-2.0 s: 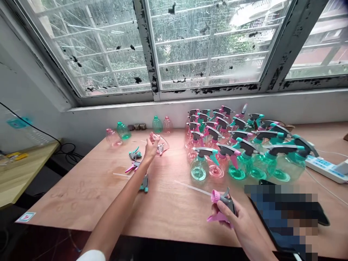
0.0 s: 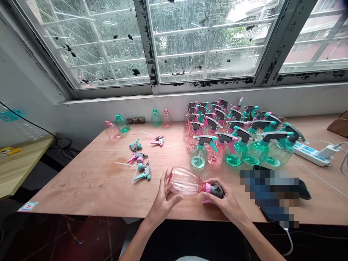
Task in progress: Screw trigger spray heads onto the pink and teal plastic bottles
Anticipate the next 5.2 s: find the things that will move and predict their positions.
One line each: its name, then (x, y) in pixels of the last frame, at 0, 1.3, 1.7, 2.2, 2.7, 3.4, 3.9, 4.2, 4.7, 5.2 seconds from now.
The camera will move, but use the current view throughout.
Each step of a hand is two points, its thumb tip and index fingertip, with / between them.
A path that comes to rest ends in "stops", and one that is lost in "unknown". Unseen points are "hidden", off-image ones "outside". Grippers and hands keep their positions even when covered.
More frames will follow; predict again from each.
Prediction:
left hand: (181, 193)/(168, 168) (183, 199)/(173, 172) (183, 199)/(170, 169) (184, 199)/(169, 169) (184, 201)/(170, 169) (183, 200)/(172, 170) (184, 201)/(173, 171) (184, 202)/(171, 170) (184, 201)/(171, 170) (181, 200)/(169, 171)

